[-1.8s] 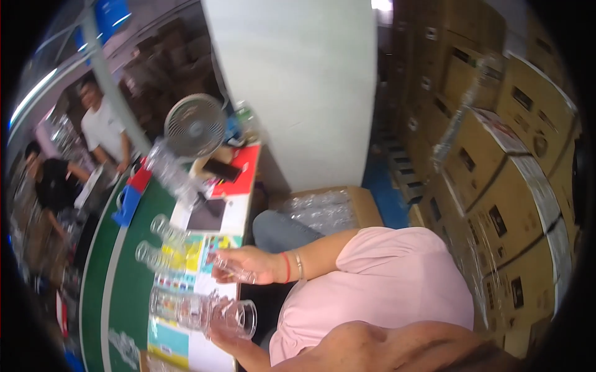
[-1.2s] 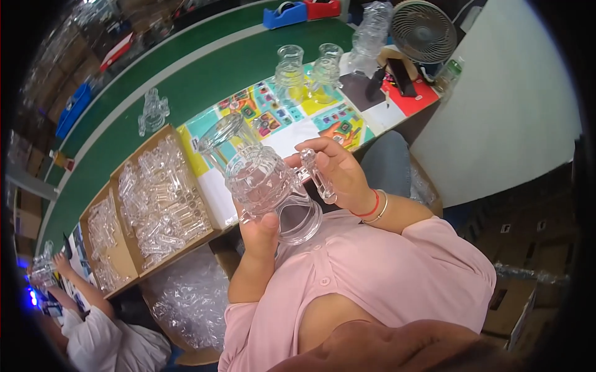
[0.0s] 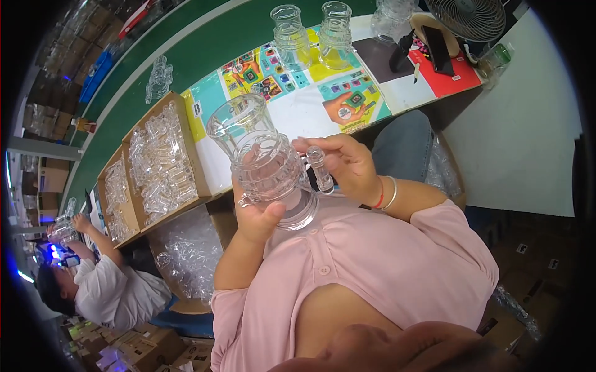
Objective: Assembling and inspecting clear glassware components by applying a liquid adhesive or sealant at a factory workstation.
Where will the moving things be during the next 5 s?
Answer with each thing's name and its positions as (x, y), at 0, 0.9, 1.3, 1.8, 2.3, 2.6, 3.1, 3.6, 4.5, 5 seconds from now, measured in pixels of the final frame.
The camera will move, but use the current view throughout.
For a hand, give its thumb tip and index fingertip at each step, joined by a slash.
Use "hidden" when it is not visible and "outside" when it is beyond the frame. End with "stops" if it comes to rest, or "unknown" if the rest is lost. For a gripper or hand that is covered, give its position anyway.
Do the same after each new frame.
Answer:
large clear figurine body: (264, 163) (323, 150) (316, 157) (362, 268) (253, 160) (215, 153) (231, 168) (230, 163) (255, 138) (272, 137)
clear figurine arm piece: (319, 169) (376, 176) (371, 182) hidden hidden hidden hidden hidden (260, 190) (273, 191)
clear figurine arm piece: hidden hidden hidden (248, 111) (248, 111) (248, 111) (248, 111) (262, 108) (333, 119) (339, 140)
left hand: (279, 207)/(248, 149) (350, 191)/(308, 137) (338, 215)/(296, 133) (339, 278)/(362, 219) (257, 194)/(255, 154) (232, 190)/(212, 151) (222, 189)/(215, 155) (213, 170)/(219, 147) (236, 160)/(229, 117) (254, 155)/(250, 116)
right hand: (330, 160)/(311, 138) (347, 102)/(311, 122) (341, 93)/(295, 112) (389, 242)/(341, 262) (265, 118)/(248, 121) (253, 186)/(239, 129) (273, 142)/(255, 126) (274, 106)/(268, 100) (346, 92)/(313, 86) (348, 119)/(321, 108)

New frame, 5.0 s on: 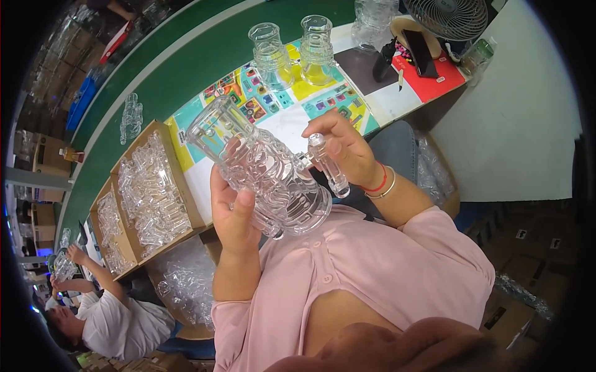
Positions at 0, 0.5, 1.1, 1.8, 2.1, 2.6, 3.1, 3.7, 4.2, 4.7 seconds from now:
large clear figurine body: (259, 169) (274, 165) (315, 244) (299, 180) (291, 155) (292, 183) (358, 293) (308, 190) (214, 86) (253, 18)
clear figurine arm piece: (265, 225) (267, 218) (279, 220) (288, 221) (265, 200) (270, 230) (273, 231) (276, 231) (244, 81) (236, 24)
clear figurine arm piece: (328, 166) (335, 172) (338, 186) (341, 197) (339, 171) (343, 198) hidden hidden (248, 92) (274, 17)
left hand: (242, 192)/(234, 147) (266, 194)/(243, 141) (262, 255)/(284, 179) (270, 167)/(294, 164) (231, 130)/(288, 129) (228, 165)/(287, 154) (340, 296)/(364, 248) (282, 193)/(278, 159) (210, 131)/(205, 127) (234, 28)/(240, 35)
right hand: (335, 143)/(306, 133) (340, 166)/(316, 142) (332, 216)/(278, 207) (301, 148)/(283, 168) (302, 100)/(266, 133) (304, 128)/(269, 155) (378, 267)/(338, 277) (323, 162)/(300, 176) (347, 110)/(318, 114) (331, 145)/(315, 153)

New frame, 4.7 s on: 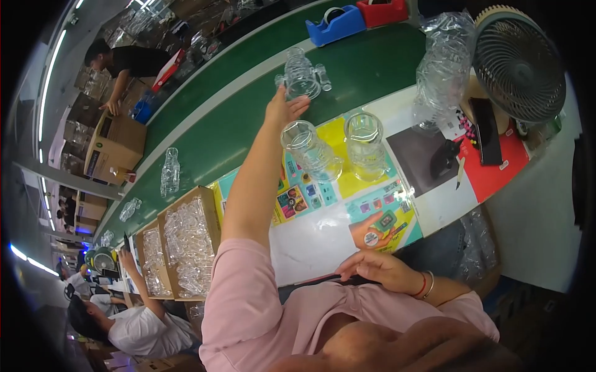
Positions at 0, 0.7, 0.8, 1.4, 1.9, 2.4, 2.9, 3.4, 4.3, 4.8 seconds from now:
large clear figurine body: (300, 76) (284, 99) stops
clear figurine arm piece: (280, 85) (267, 116) stops
clear figurine arm piece: (323, 77) (304, 96) stops
small clear tube-shaped parts: hidden hidden hidden (164, 227) (159, 256) (237, 257) (279, 239) (289, 239) (291, 232) (285, 231)
black glue bottle with nozzle: (444, 158) (444, 158) (444, 158) (444, 158) (444, 158) (444, 158) (435, 152) (459, 179) (455, 245) (413, 274)
left hand: (280, 86)/(289, 91) (196, 229)/(188, 221) (174, 247)/(169, 243) (168, 233)/(168, 235) (163, 270)/(146, 269) (231, 258)/(223, 235) (284, 244)/(277, 230) (286, 246)/(280, 235) (277, 242)/(278, 232) (269, 241)/(271, 232)
right hand: (360, 267)/(344, 268) (354, 252)/(346, 250) (350, 252)/(344, 250) (352, 233)/(347, 232) (351, 237)/(347, 235) (402, 257)/(398, 246) (434, 165)/(449, 128) (444, 193)/(455, 149) (451, 282)/(424, 177) (413, 324)/(367, 210)

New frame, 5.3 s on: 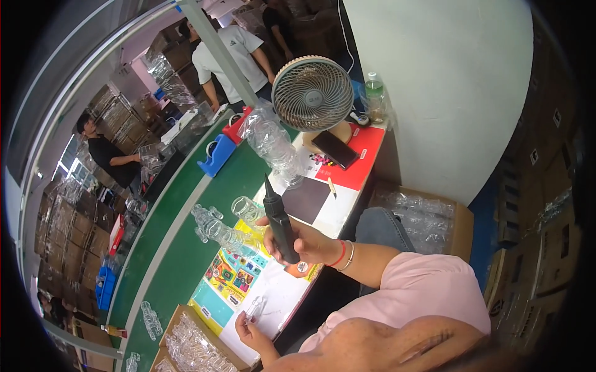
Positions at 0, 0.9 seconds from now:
black glue bottle with nozzle: (280, 226) (268, 234)
right hand: (303, 243)/(259, 222) (287, 255)/(260, 222)

